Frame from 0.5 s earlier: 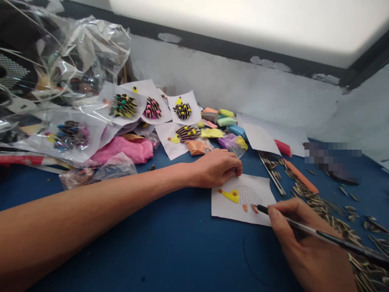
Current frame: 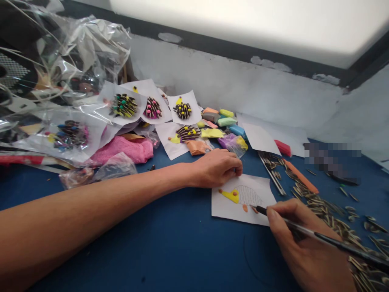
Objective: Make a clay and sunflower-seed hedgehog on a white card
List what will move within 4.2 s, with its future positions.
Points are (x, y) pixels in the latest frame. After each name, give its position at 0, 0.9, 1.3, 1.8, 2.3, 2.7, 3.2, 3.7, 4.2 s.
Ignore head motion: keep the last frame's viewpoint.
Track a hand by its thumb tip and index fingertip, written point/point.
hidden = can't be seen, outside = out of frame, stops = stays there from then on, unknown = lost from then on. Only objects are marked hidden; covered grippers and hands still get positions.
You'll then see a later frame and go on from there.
black and clear ballpoint pen: (316, 235) (321, 229) (320, 228) (327, 225) (384, 222) (347, 226) (311, 230) stops
left hand: (232, 172)/(237, 177) (232, 172)/(237, 177) (232, 172)/(237, 178) (232, 172)/(237, 176) (232, 170)/(238, 174) (235, 167)/(242, 169) (237, 165)/(242, 166) (234, 165)/(241, 166) (233, 167)/(241, 170)
right hand: (272, 208)/(271, 220) (277, 204)/(277, 221) (274, 203)/(275, 220) (282, 203)/(283, 219) (327, 195)/(313, 205) (292, 202)/(292, 194) (311, 200)/(311, 207) (297, 204)/(297, 218) (298, 211)/(294, 211)

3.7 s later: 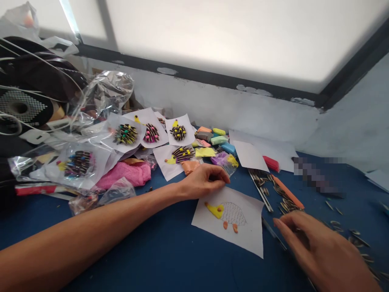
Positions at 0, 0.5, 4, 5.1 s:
left hand: (222, 184)/(229, 185) (221, 187)/(229, 189) (218, 176)/(225, 176) (210, 163)/(216, 160)

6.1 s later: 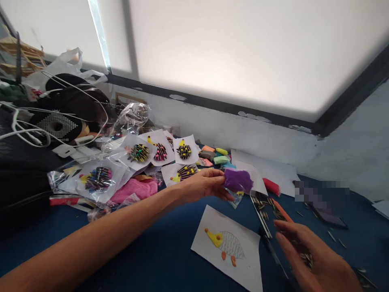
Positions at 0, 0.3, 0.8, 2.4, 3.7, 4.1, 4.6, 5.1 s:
bag of purple clay: (238, 181) (252, 203) (249, 214) (260, 226) (252, 218) (228, 186) (220, 182) (220, 182)
left hand: (229, 178)/(233, 184) (246, 193)/(246, 201) (250, 210)/(244, 207) (260, 222)/(256, 232) (247, 220)/(240, 223) (221, 198)/(222, 196) (205, 180)/(209, 177) (215, 164)/(217, 170)
right hand: (276, 235)/(271, 225) (261, 214)/(254, 214) (261, 223)/(254, 231) (267, 227)/(268, 250) (268, 223)/(263, 242) (262, 225)/(255, 235) (258, 230)/(252, 240) (256, 230)/(250, 239)

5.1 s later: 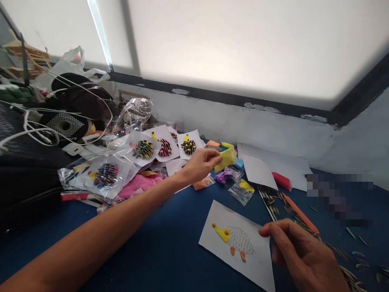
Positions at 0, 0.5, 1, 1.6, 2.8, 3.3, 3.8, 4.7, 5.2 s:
bag of pale yellow clay: (226, 159) (258, 214) (253, 215) (257, 219) (257, 214) (256, 217) (252, 222) (255, 227) (256, 230)
left hand: (221, 158)/(224, 164) (255, 206)/(259, 213) (253, 215)/(255, 213) (271, 214)/(255, 216) (259, 230)/(261, 212) (265, 218)/(263, 217) (259, 221)/(254, 215) (261, 223)/(257, 221) (262, 226)/(260, 228)
right hand: (268, 226)/(260, 235) (279, 221)/(268, 226) (264, 226)/(261, 227) (263, 231)/(268, 244) (266, 231)/(266, 225) (267, 226)/(260, 210) (261, 233)/(253, 215) (260, 235)/(257, 225) (268, 235)/(266, 236)

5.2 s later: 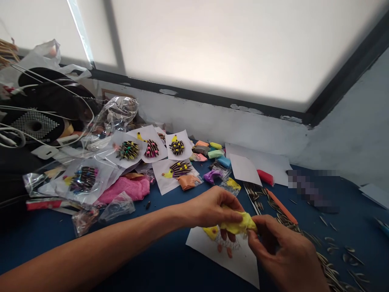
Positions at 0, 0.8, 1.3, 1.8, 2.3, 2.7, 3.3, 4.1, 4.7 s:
bag of pale yellow clay: (238, 222) (232, 225) (232, 223) (233, 220) (234, 218) (233, 216) (234, 212) (239, 225) (231, 223)
lump of pale yellow clay: hidden (249, 222) (253, 221) (251, 223) (256, 224) (254, 226) (270, 229) (268, 236) (265, 235)
left hand: (245, 219)/(244, 222) (257, 223)/(239, 217) (258, 221)/(236, 212) (256, 215)/(239, 210) (257, 220)/(247, 223) (253, 219)/(243, 216) (254, 212)/(244, 212) (254, 211)/(250, 227) (239, 212)/(245, 217)
right hand: (251, 228)/(249, 228) (252, 224)/(242, 218) (251, 225)/(245, 213) (245, 227)/(240, 220) (247, 225)/(243, 221) (242, 224)/(240, 226) (269, 211)/(264, 225) (244, 225)/(242, 208) (241, 229)/(238, 216)

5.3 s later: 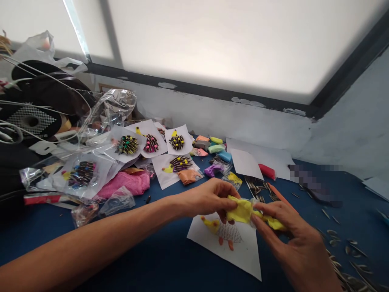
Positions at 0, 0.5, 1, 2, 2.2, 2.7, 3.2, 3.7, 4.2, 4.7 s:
bag of pale yellow clay: (241, 210) (235, 216) (236, 213) (228, 191) (226, 191) (239, 210) (243, 213) (231, 221) (202, 174) (207, 179)
lump of pale yellow clay: (274, 222) (270, 233) (273, 230) (287, 224) (283, 225) (276, 227) (290, 232) (283, 240) (254, 216) (251, 222)
left hand: (250, 207)/(241, 207) (261, 210)/(239, 212) (246, 204)/(245, 213) (246, 200)/(236, 191) (249, 199)/(233, 191) (250, 213)/(253, 212) (249, 203)/(243, 202) (252, 206)/(241, 210) (211, 159)/(213, 165) (207, 170)/(215, 171)
right hand: (253, 216)/(251, 207) (245, 221)/(240, 211) (253, 220)/(247, 211) (269, 210)/(264, 208) (263, 208)/(260, 216) (248, 216)/(251, 223) (255, 213)/(270, 235) (250, 217)/(256, 234) (248, 221)/(246, 208) (249, 219)/(243, 207)

